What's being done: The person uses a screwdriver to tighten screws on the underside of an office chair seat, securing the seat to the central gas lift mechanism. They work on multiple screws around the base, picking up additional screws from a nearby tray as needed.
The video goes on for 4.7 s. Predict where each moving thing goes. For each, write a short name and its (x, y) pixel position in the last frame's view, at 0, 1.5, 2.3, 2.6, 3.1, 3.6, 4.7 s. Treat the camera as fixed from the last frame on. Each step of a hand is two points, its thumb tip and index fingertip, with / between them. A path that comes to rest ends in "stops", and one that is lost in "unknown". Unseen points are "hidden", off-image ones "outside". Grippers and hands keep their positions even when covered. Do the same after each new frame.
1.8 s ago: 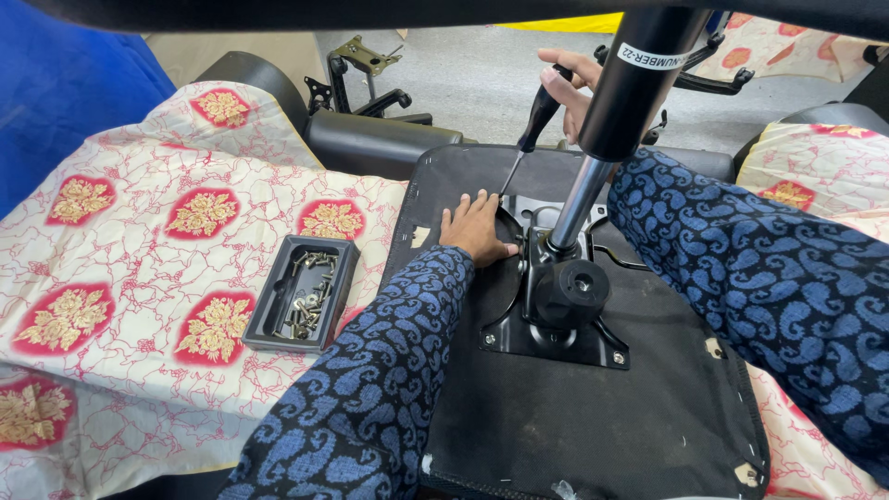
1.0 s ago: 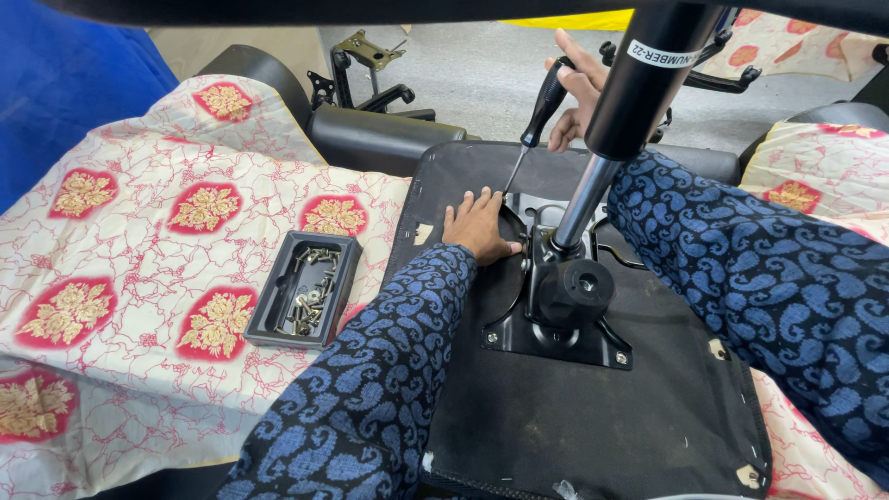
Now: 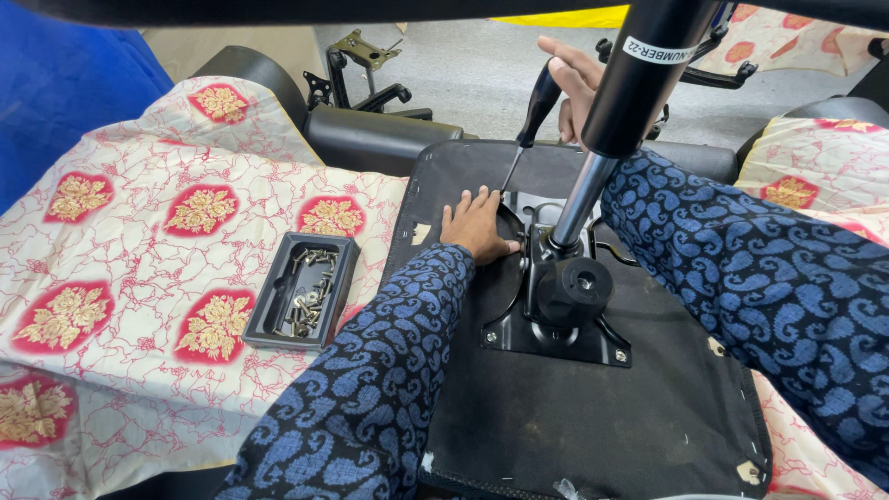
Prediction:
right hand: (556, 67)/(549, 42) (559, 75)/(560, 41) (543, 76)/(549, 42) (552, 79)/(559, 37) (557, 79)/(560, 43) (558, 80)/(559, 46) (538, 82)/(545, 49)

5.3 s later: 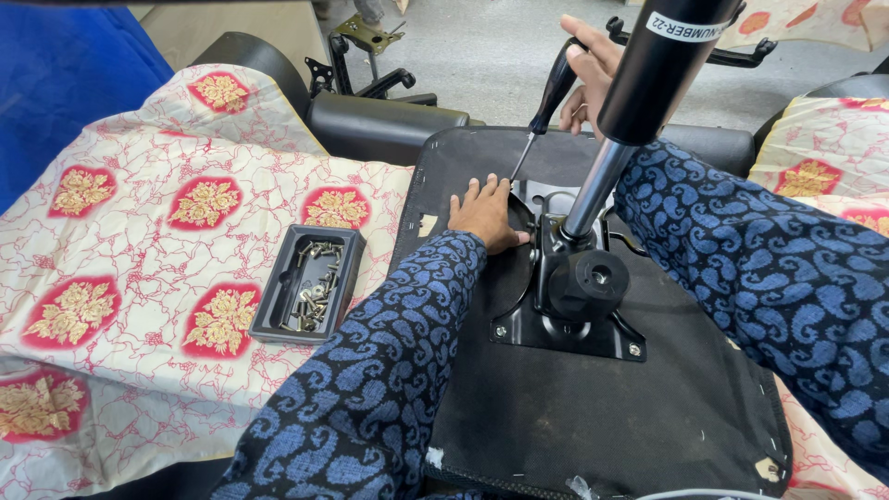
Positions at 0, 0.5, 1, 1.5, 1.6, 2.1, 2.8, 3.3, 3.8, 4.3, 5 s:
black-handled screwdriver: (547, 107) (552, 109) (553, 110) (540, 109) (538, 109) (570, 120) (816, 181) (822, 296) (787, 311) (787, 359) (787, 359)
left hand: (528, 241)/(505, 180) (527, 241)/(505, 180) (527, 240)/(505, 180) (526, 240)/(503, 178) (526, 240)/(503, 178) (531, 237)/(505, 177) (529, 236)/(502, 182) (521, 246)/(498, 193) (514, 258)/(504, 218) (348, 257)/(345, 247) (306, 288)/(295, 263)
right hand: (570, 58)/(569, 23) (584, 60)/(581, 25) (577, 67)/(575, 25) (548, 58)/(549, 31) (547, 59)/(549, 30) (593, 91)/(604, 67) outside (859, 311)/(873, 309) (806, 335)/(821, 331) (605, 241)/(612, 241) (321, 282)/(316, 263)

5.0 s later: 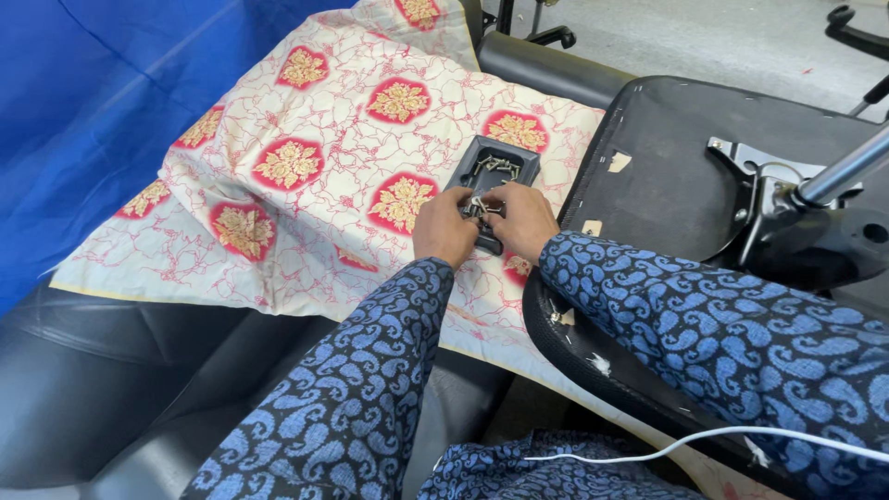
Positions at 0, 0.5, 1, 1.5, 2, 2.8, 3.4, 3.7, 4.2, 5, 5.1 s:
brass screw: hidden hidden hidden hidden hidden (573, 213) outside outside outside outside outside
left hand: (475, 219)/(469, 193) (476, 221)/(469, 190) (478, 221)/(471, 191) (475, 223)/(469, 192) (474, 224)/(469, 193) (569, 217)/(566, 205) outside outside outside outside outside
right hand: (489, 216)/(487, 197) (487, 212)/(495, 203) (488, 211)/(489, 198) (495, 208)/(492, 196) (494, 203)/(490, 198) (579, 192)/(571, 200) outside outside outside outside outside

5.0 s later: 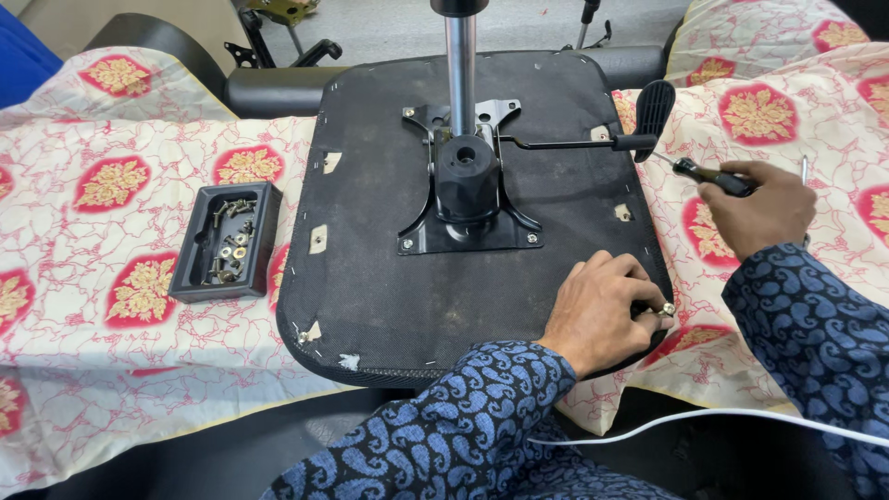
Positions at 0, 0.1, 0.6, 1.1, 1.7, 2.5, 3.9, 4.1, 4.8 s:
black-handled screwdriver: (706, 175) (730, 165) outside outside (856, 283) (795, 285) (800, 279) (801, 274) (796, 269)
left hand: (664, 320)/(659, 311) (667, 319)/(663, 310) (673, 331)/(668, 323) (676, 330)/(670, 322) (688, 332)/(675, 323) (680, 331)/(673, 322) (678, 324)/(673, 314) stops
right hand: (702, 190)/(723, 173) (735, 170)/(757, 153) outside outside outside (829, 269)/(883, 213) (840, 253)/outside (856, 267)/outside (834, 241)/outside

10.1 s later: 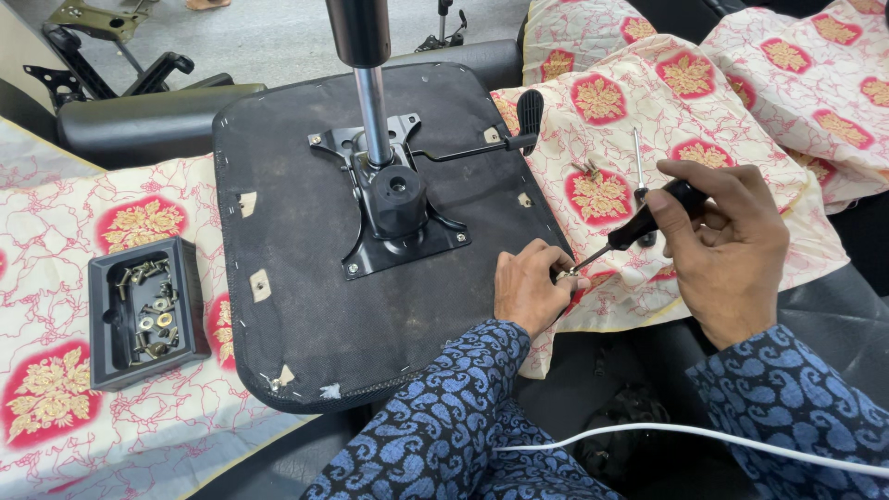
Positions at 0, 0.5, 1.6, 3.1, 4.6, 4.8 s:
left hand: (588, 282)/(569, 272) (586, 280)/(569, 272) (584, 277)/(575, 267) (559, 351)/(566, 278) (555, 340)/(576, 284) (555, 339)/(577, 285)
right hand: (655, 198)/(670, 162) (660, 193)/(672, 160) (679, 193)/(678, 152) (672, 192)/(673, 153) (662, 192)/(665, 158) (684, 185)/(675, 140)

